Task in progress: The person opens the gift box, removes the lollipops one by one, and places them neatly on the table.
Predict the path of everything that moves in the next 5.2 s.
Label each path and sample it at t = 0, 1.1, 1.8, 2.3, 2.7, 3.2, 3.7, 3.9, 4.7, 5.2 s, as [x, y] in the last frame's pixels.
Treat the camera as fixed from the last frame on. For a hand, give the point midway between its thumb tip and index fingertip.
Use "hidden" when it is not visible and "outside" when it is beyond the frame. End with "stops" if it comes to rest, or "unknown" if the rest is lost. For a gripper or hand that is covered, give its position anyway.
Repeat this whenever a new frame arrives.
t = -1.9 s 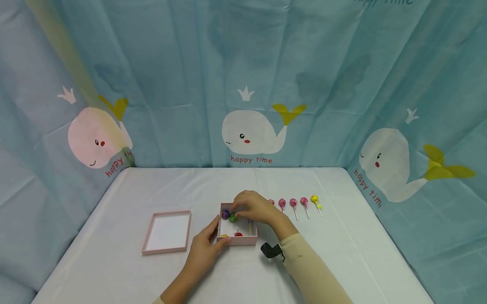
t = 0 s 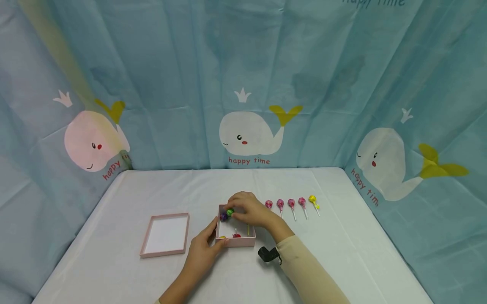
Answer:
green lollipop: [230, 213] [256, 200] [273, 210] [274, 213] [273, 218] [270, 222] stops
right hand: [222, 214] [249, 202] [266, 212] [267, 215] [266, 220] [266, 224] stops

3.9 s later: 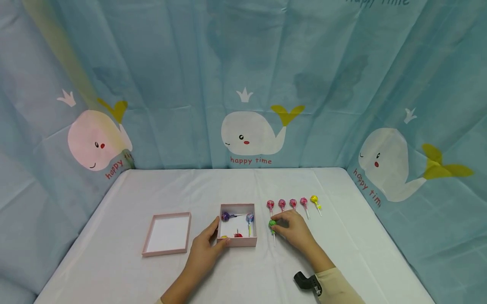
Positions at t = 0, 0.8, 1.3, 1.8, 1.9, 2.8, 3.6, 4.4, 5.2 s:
right hand: [267, 226] [268, 225] [267, 225] [267, 223] [267, 223] [242, 206] [221, 217] [219, 221] [220, 224]

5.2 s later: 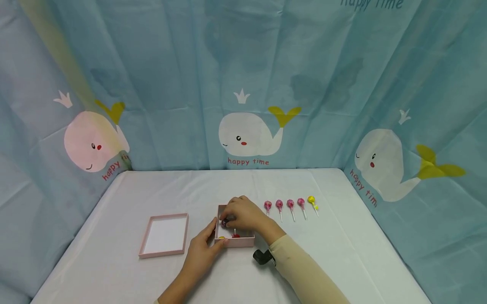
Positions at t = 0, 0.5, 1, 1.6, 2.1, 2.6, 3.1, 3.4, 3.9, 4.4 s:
dark purple lollipop: [224, 223] [224, 216] [231, 206] [246, 199] [263, 202] [279, 207] [285, 213] [284, 216] [284, 222] [284, 225]
right hand: [217, 225] [216, 219] [223, 207] [239, 199] [257, 202] [274, 208] [280, 214] [280, 217] [280, 223] [279, 226]

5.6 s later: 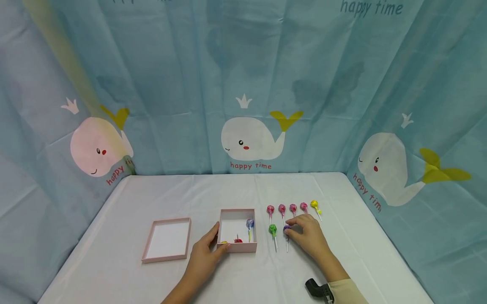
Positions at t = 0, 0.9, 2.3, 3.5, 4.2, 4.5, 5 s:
right hand: [282, 229] [281, 227] [234, 233] [231, 239] [227, 237] [228, 239] [224, 236]

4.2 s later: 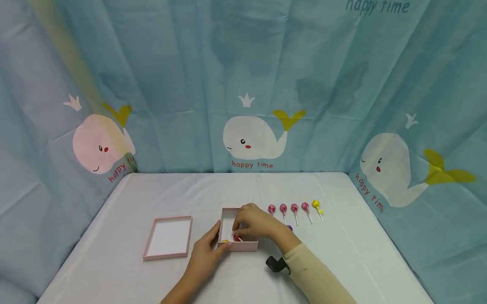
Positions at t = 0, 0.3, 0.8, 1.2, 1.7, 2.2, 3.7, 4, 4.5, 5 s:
red lollipop: [237, 237] [236, 239] [236, 239] [235, 239] [235, 238] [232, 229] [289, 210] [297, 212] [302, 215] [304, 220]
right hand: [228, 236] [229, 238] [226, 235] [225, 238] [227, 243] [224, 234] [282, 212] [291, 214] [297, 216] [298, 220]

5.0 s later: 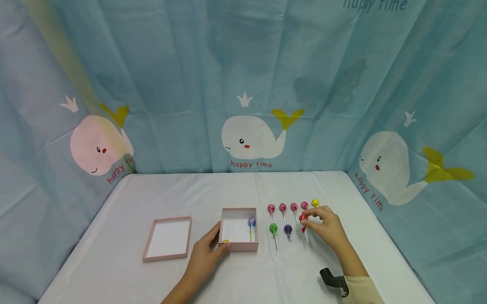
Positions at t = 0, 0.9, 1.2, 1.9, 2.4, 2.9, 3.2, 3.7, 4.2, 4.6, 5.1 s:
red lollipop: [304, 220] [299, 228] stops
right hand: [298, 220] [294, 230] [294, 230] [295, 227] [297, 223] [287, 211] [271, 209] [244, 218] [234, 234] [234, 242] [236, 245]

